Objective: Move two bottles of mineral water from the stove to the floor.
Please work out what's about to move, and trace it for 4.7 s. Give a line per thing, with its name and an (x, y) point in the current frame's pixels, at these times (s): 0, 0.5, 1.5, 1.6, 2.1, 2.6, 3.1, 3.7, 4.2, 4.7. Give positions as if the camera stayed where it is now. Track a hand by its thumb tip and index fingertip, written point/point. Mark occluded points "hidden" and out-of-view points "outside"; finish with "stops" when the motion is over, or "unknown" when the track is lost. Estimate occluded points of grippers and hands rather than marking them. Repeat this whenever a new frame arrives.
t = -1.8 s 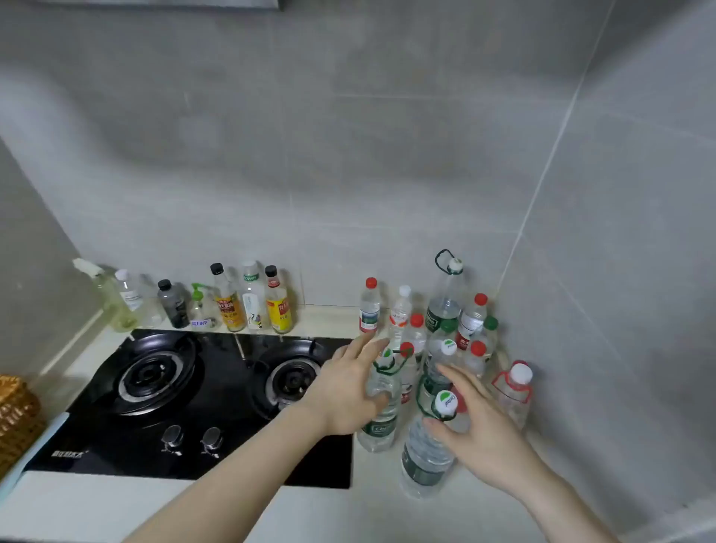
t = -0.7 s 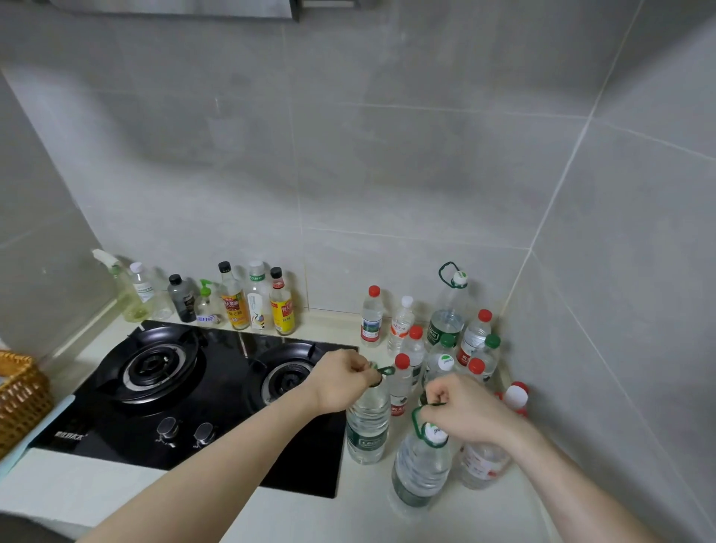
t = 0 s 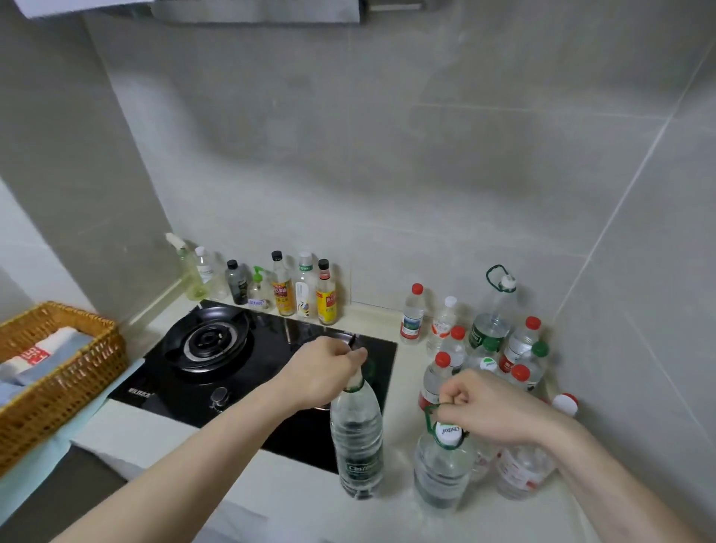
large water bottle with green handle: (358, 439) (158, 515) outside outside hidden hidden hidden hidden hidden hidden
large water bottle with green handle: (443, 468) (257, 493) outside outside hidden hidden hidden hidden hidden hidden
left hand: (364, 344)/(344, 374) (150, 411)/(134, 461) outside unknown
right hand: (439, 410)/(468, 415) (264, 426)/(291, 424) outside outside unknown

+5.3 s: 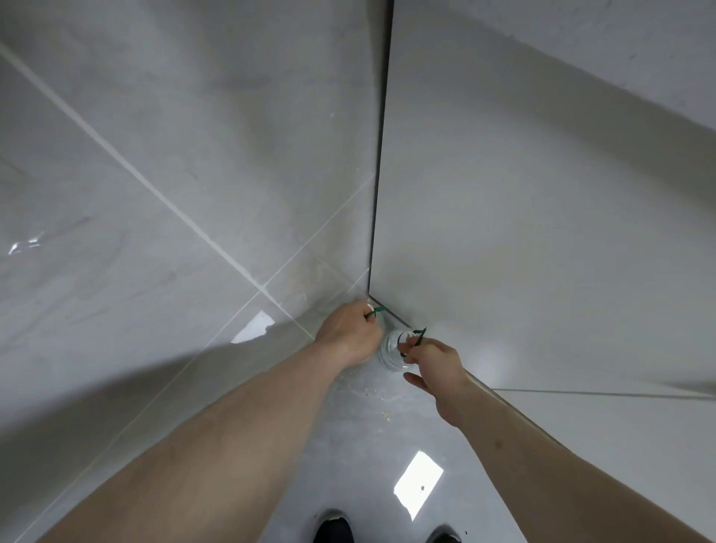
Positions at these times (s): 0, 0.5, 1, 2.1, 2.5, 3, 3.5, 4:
large water bottle with green handle: (396, 349) (411, 352) (411, 352) hidden hidden hidden hidden hidden
left hand: (363, 325)/(371, 329) (374, 339)/(380, 326) unknown
right hand: (411, 363)/(402, 347) (423, 390)/(429, 368) unknown

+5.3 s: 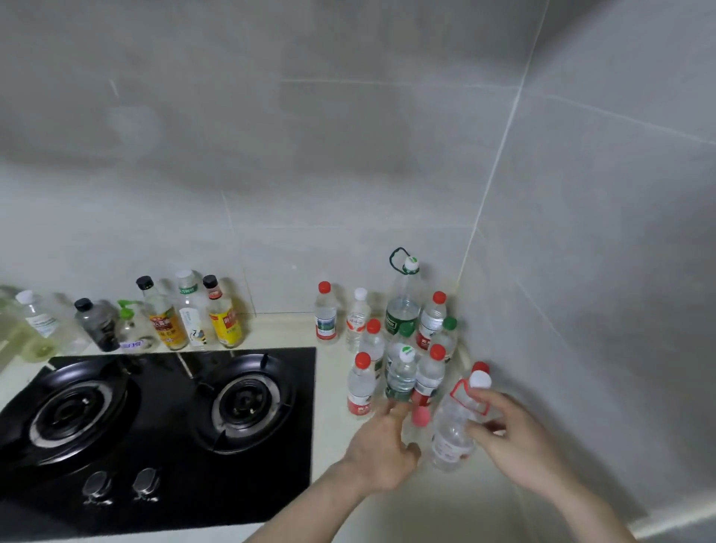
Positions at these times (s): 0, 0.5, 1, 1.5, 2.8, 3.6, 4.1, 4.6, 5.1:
small clear bottle with pink-red cap: (420, 429) (421, 439) (357, 484) outside hidden hidden hidden hidden hidden
large clear bottle with white cap and red handle: (456, 430) (456, 430) (426, 440) outside hidden hidden hidden hidden hidden
left hand: (415, 447)/(419, 411) (430, 441)/(427, 428) (368, 470)/(363, 455) outside unknown
right hand: (465, 425)/(462, 396) (464, 424)/(466, 426) (420, 392)/(451, 400) outside/(247, 530) unknown

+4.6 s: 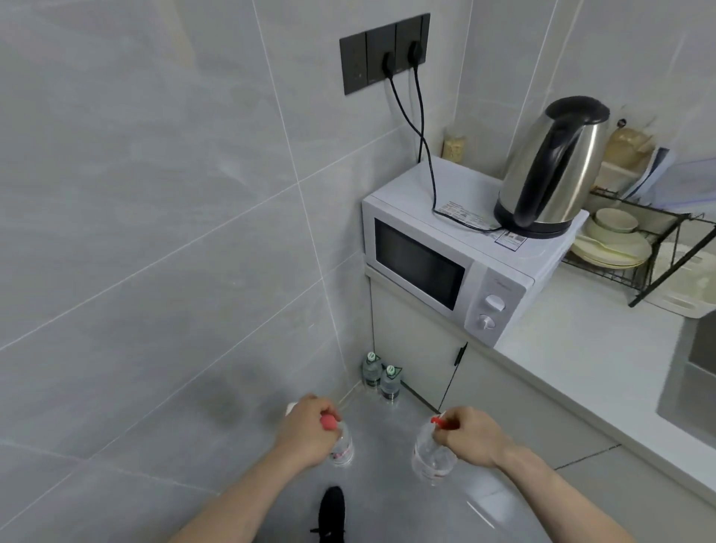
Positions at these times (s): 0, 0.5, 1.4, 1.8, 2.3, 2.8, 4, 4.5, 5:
small clear bottle with pink-red cap: (339, 443) (333, 372) (353, 383) (362, 381) (357, 386) (352, 377) hidden hidden hidden
large clear bottle with white cap and red handle: (434, 451) (381, 371) (376, 382) (374, 385) (372, 381) (370, 376) hidden hidden hidden
left hand: (335, 432)/(340, 425) (329, 372)/(334, 371) (350, 384)/(356, 385) (354, 386)/(362, 386) (347, 393)/(356, 391) (337, 386)/(350, 378) outside unknown
right hand: (438, 437)/(447, 444) (398, 383)/(401, 385) (377, 397)/(376, 396) (373, 398)/(372, 396) (364, 392)/(365, 387) (367, 394)/(372, 387) outside unknown

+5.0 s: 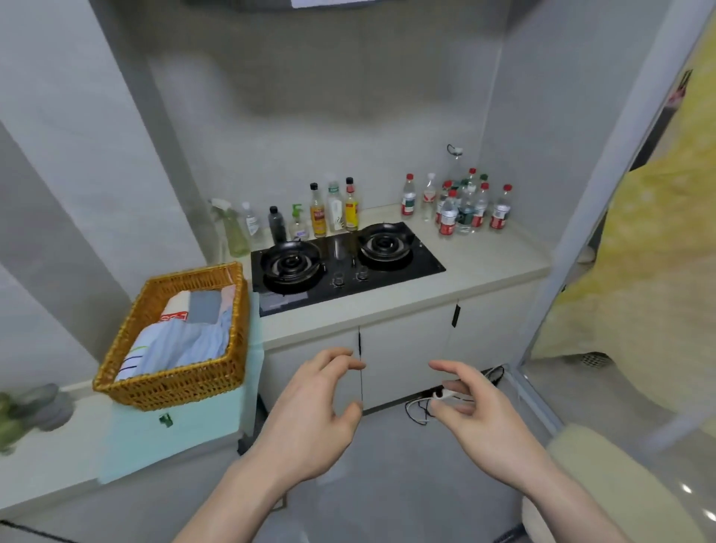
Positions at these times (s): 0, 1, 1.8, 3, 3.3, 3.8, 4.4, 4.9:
small water bottle with red cap and red label: (449, 214) (449, 214) (449, 214) (453, 215) (452, 222) (448, 227) (417, 290) (398, 381)
small water bottle with white-green cap and green label: (465, 212) (465, 212) (465, 212) (468, 216) (469, 217) (454, 220) (412, 264) (378, 332)
left hand: (358, 401)/(368, 363) (424, 213)/(425, 199) (465, 184)/(463, 175) (462, 195)/(458, 194) (458, 201)/(458, 200) (458, 195)/(453, 193) (425, 248)/(420, 245) (399, 338)/(394, 334)
right hand: (434, 402)/(428, 366) (468, 205)/(464, 189) (494, 175)/(491, 163) (477, 194)/(473, 194) (474, 196)/(474, 194) (462, 192)/(462, 191) (423, 230)/(421, 230) (383, 297)/(381, 299)

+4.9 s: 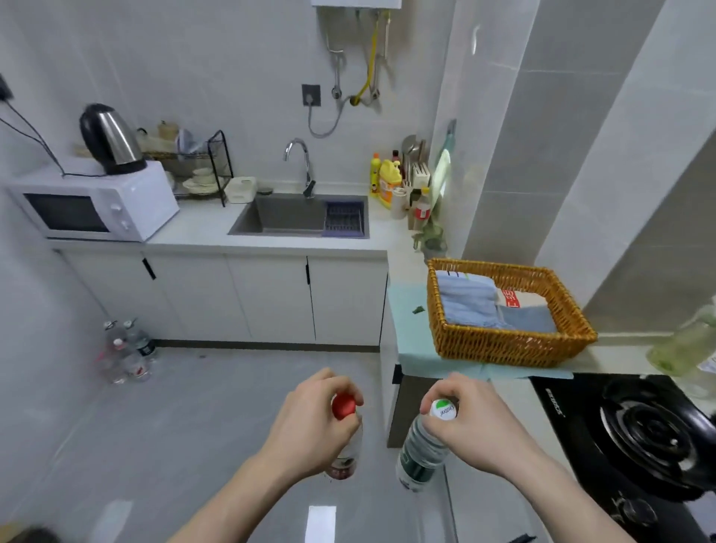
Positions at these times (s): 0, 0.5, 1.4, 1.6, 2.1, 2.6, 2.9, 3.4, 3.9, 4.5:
small water bottle with red cap and red label: (345, 443) (265, 367) (77, 323) (67, 308) (10, 303) outside (16, 313) (49, 346) (85, 375) (100, 377)
small water bottle with white-green cap and green label: (423, 451) (325, 346) (145, 292) (123, 281) (66, 273) (32, 283) (59, 285) (80, 321) (110, 364) (117, 372)
left hand: (356, 413)/(359, 406) (259, 340)/(257, 333) (65, 293)/(62, 284) (53, 283)/(47, 273) outside outside (2, 294)/(1, 290) (37, 332)/(39, 328) (73, 366)/(77, 363) (90, 370)/(94, 366)
right hand: (429, 421)/(427, 418) (316, 327)/(315, 326) (129, 269)/(126, 271) (109, 261)/(107, 263) (49, 255)/(51, 256) (28, 268)/(25, 267) (46, 274)/(43, 271) (76, 315)/(70, 310) (105, 357)/(100, 358) (112, 368)/(110, 369)

